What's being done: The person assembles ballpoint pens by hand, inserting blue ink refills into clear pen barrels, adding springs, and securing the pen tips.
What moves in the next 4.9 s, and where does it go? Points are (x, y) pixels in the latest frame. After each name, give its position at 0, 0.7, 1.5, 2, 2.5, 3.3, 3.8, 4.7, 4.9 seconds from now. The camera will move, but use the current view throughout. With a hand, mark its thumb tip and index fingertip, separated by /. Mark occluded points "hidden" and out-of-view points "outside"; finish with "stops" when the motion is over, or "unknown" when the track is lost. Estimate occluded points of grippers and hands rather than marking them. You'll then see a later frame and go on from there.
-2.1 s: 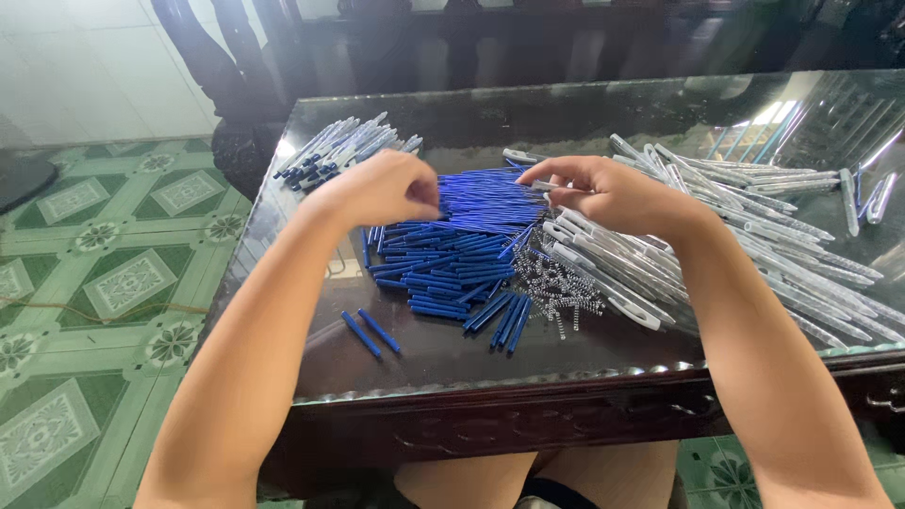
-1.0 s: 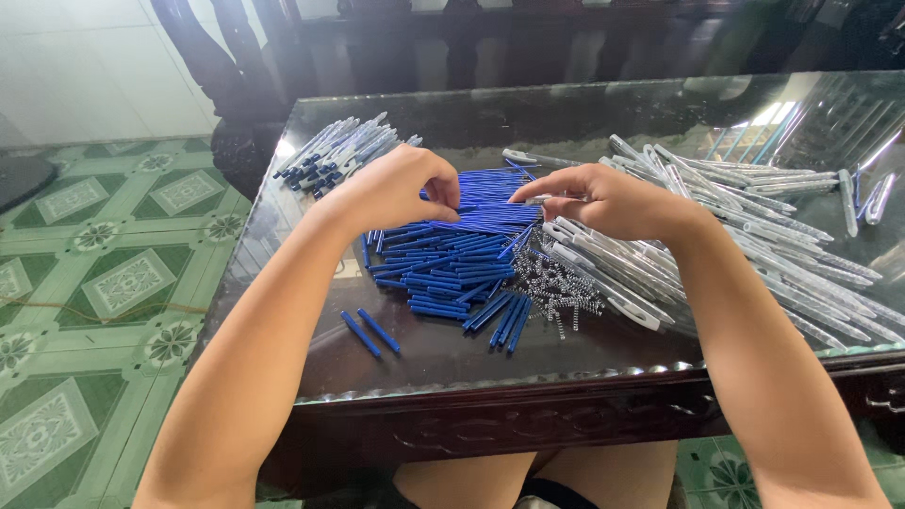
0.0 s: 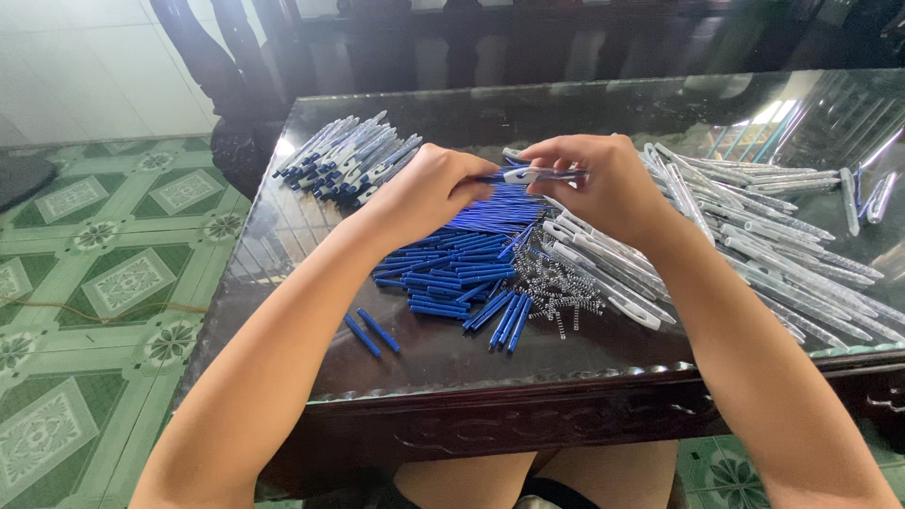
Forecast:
clear pen barrel with white clip: (544, 175) (538, 175) (331, 132) hidden hidden hidden hidden hidden hidden
clear pen barrel with white clip: hidden hidden hidden hidden (622, 152) (573, 186) (570, 185) (574, 202) (571, 200)
left hand: (489, 190)/(496, 179) (493, 183)/(495, 179) (325, 139)/(313, 158) (330, 147)/(303, 168) (480, 207)/(491, 194) (517, 256)/(512, 247) (519, 252)/(513, 243) (534, 220)/(525, 208) (525, 199)/(522, 188)
right hand: (531, 189)/(519, 157) (530, 180)/(520, 161) (622, 171)/(638, 147) (627, 197)/(636, 176) (620, 161)/(617, 165) (577, 195)/(569, 190) (572, 192)/(568, 188) (573, 209)/(571, 205) (571, 209)/(567, 204)

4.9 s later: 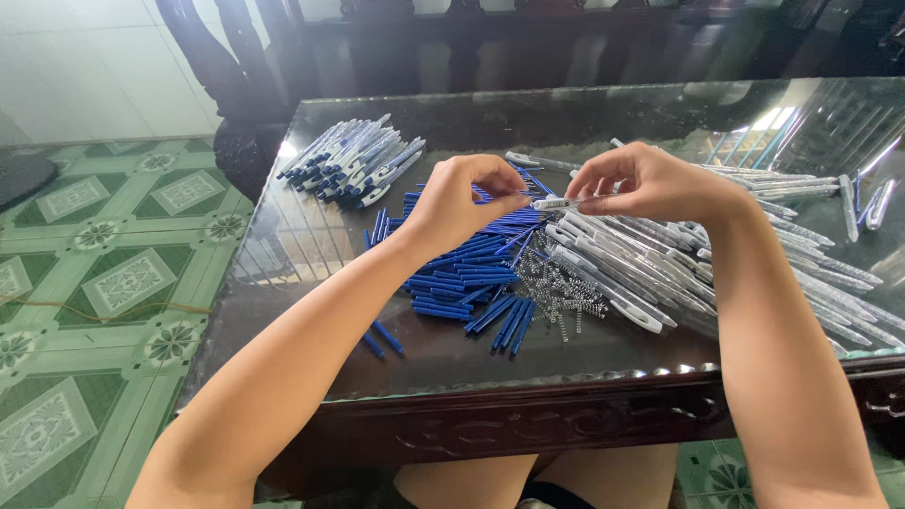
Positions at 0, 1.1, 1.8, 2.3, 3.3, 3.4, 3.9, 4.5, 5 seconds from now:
clear pen barrel with white clip: (573, 202) (555, 189) (580, 162) (575, 183) (564, 190) (564, 192) (565, 194) (562, 189) (565, 187)
blue ink refill: hidden hidden (492, 223) (510, 180) hidden hidden hidden hidden hidden
blue plastic pen plunger: hidden hidden hidden hidden hidden hidden (421, 197) (433, 188) (445, 184)
left hand: (527, 201)/(524, 190) (527, 187)/(525, 180) (482, 227)/(477, 220) (475, 183)/(476, 185) (413, 198)/(417, 185) (413, 202)/(413, 198) (414, 201)/(410, 199) (435, 204)/(443, 187) (437, 196)/(446, 180)
right hand: (572, 211)/(568, 206) (559, 195)/(545, 195) (569, 154)/(566, 178) (575, 187)/(549, 178) (560, 204)/(527, 196) (559, 204)/(528, 197) (560, 207)/(527, 200) (560, 201)/(528, 194) (559, 194)/(528, 189)

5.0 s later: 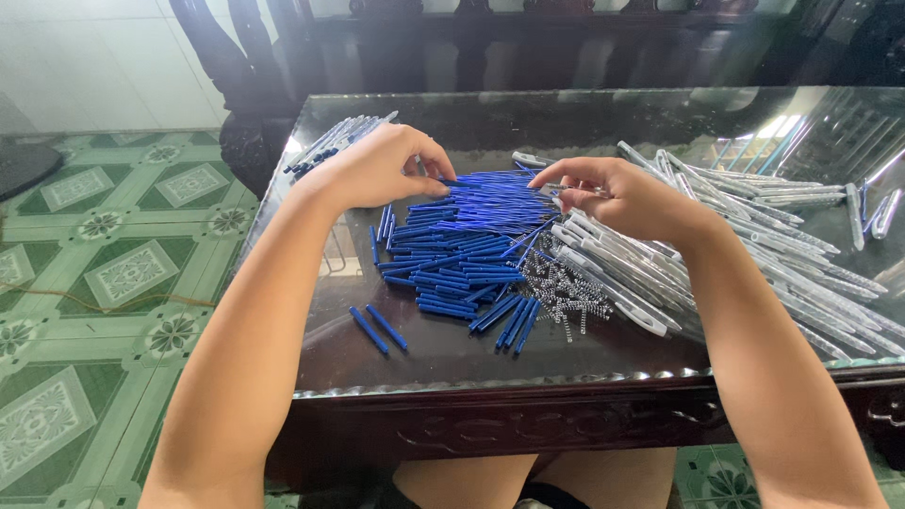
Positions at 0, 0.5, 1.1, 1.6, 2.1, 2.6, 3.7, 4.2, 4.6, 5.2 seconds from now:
clear pen barrel with white clip: (571, 188) (571, 188) (571, 187) (553, 193) (556, 177) (553, 176) (351, 141) hidden hidden hidden
blue plastic pen plunger: (452, 182) (459, 181) (467, 180) (507, 192) (511, 183) (510, 180) hidden hidden hidden hidden
clear pen barrel with white clip: hidden hidden hidden hidden hidden hidden hidden hidden (622, 187) (603, 172)
left hand: (444, 194)/(453, 178) (445, 190)/(456, 178) (451, 186)/(462, 176) (507, 200)/(511, 195) (508, 185)/(500, 194) (511, 184)/(500, 195) (344, 149)/(338, 140) (532, 251)/(534, 240) (537, 267)/(535, 263) (542, 251)/(538, 235)
right hand: (565, 195)/(535, 189) (566, 199)/(536, 191) (567, 199)/(536, 191) (533, 205)/(521, 189) (538, 183)/(540, 172) (542, 178)/(539, 169) (622, 209)/(635, 185) (621, 211)/(640, 197) (618, 204)/(628, 194) (617, 187)/(613, 177)

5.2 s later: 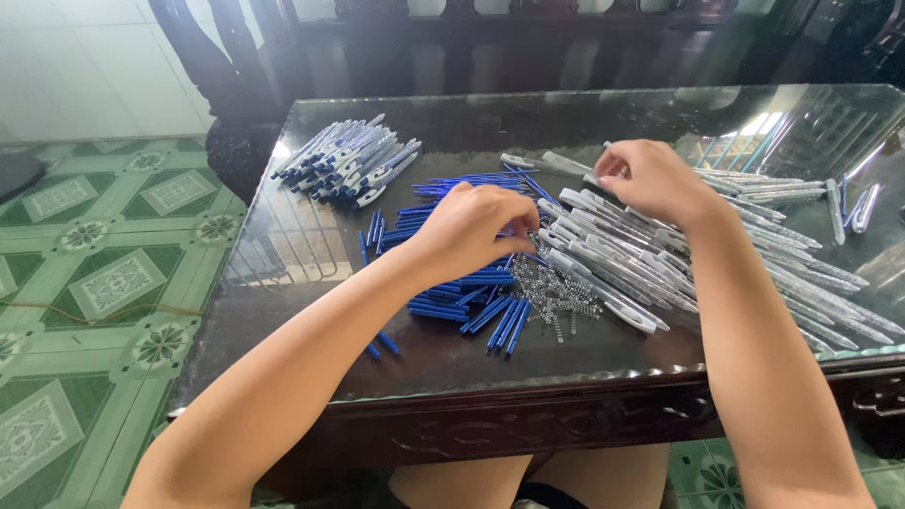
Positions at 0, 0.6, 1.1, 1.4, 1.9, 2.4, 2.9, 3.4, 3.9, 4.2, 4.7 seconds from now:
clear pen barrel with white clip: (591, 173) (553, 181) (545, 178) (539, 180) (570, 147) (586, 173) (569, 177) (550, 182) stops
blue ink refill: hidden hidden hidden hidden (486, 217) (496, 173) (509, 174) hidden hidden hidden hidden
blue plastic pen plunger: hidden hidden hidden hidden hidden hidden hidden hidden hidden (418, 203) (456, 146)
small metal spring: (533, 242) (506, 184) hidden hidden hidden hidden hidden hidden hidden hidden hidden
left hand: (532, 252)/(528, 236) (501, 188)/(506, 176) (489, 201)/(494, 185) (490, 196)/(502, 163) (472, 223)/(465, 218) (458, 179)/(456, 181) (471, 179)/(465, 186) (458, 173)/(456, 182) (434, 193)/(427, 191) (407, 213)/(406, 208) (452, 177)/(455, 132)
right hand: (605, 187)/(601, 177) (562, 195)/(558, 183) (554, 191)/(549, 177) (548, 193)/(539, 179) (576, 173)/(567, 175) (581, 180)/(552, 170) (566, 183)/(533, 177) (556, 195)/(509, 182) (550, 192)/(512, 180) (553, 199)/(514, 192) (550, 195)/(510, 185)

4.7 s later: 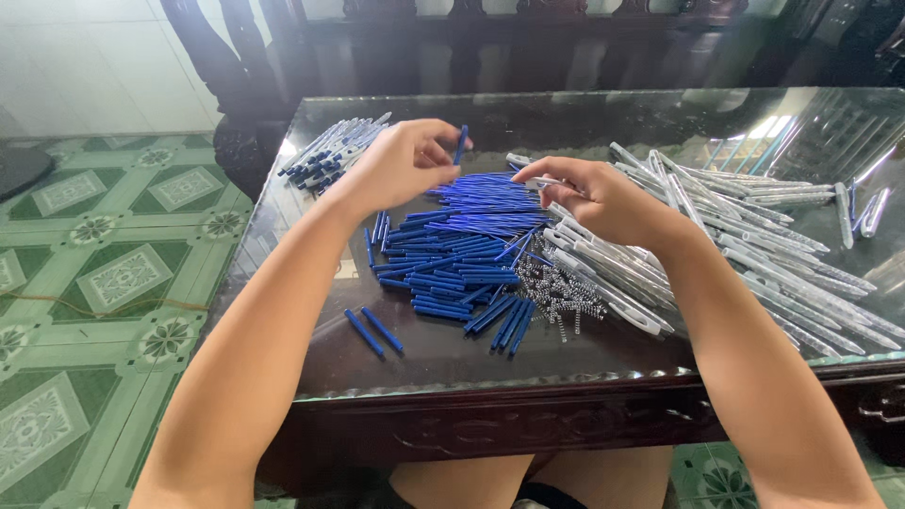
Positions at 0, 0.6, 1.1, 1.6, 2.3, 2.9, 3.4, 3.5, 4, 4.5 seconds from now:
clear pen barrel with white clip: (554, 182) (554, 181) (555, 182) (552, 172) (546, 202) (546, 201) (540, 176) stops
blue plastic pen plunger: (461, 144) (458, 150) (457, 151) (492, 164) (486, 199) (494, 196) hidden hidden hidden hidden
left hand: (456, 175)/(460, 130) (470, 174)/(471, 127) (467, 171)/(468, 130) (471, 160)/(482, 166) (509, 201)/(504, 231) (513, 201)/(505, 221) (487, 173)/(478, 189) (488, 170)/(479, 189) (490, 175)/(470, 191) (495, 174)/(475, 198)
right hand: (555, 195)/(514, 184) (552, 189)/(514, 178) (552, 188)/(515, 180) (552, 188)/(517, 168) (528, 218)/(511, 197) (525, 215)/(506, 192) (545, 197)/(530, 173) (553, 198)/(539, 183) stops

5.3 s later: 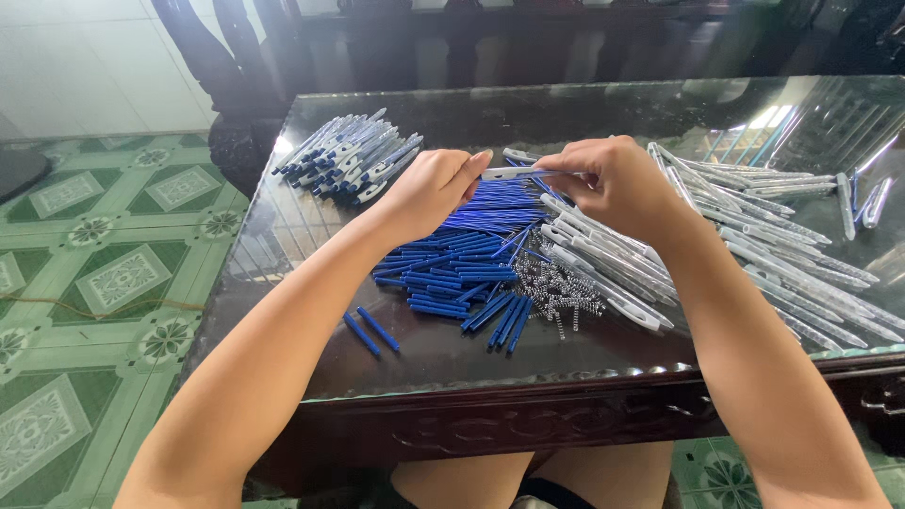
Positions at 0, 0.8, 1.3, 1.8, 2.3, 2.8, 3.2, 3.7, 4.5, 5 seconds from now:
clear pen barrel with white clip: (532, 171) (534, 170) (531, 168) (530, 192) (289, 87) (291, 151) hidden hidden hidden hidden
clear pen barrel with white clip: hidden hidden hidden hidden hidden (607, 204) (601, 204) (576, 208) (576, 200) (573, 209)
small metal spring: hidden hidden hidden hidden hidden hidden hidden hidden (525, 234) (525, 209)
left hand: (484, 151)/(468, 200) (497, 159)/(471, 161) (525, 341)/(531, 297) (497, 224)/(478, 195) (281, 98)/(266, 98) (283, 135)/(271, 155) (322, 102)/(310, 91) (533, 255)/(535, 243) (522, 237)/(518, 233) (514, 221)/(522, 209)
right hand: (553, 184)/(531, 170) (552, 183)/(533, 175) (550, 184)/(541, 180) (524, 202)/(512, 195) (578, 171)/(577, 132) (585, 204)/(593, 189) (569, 209)/(574, 198) (563, 214)/(569, 204) (570, 203)/(566, 204) (566, 213)/(556, 212)

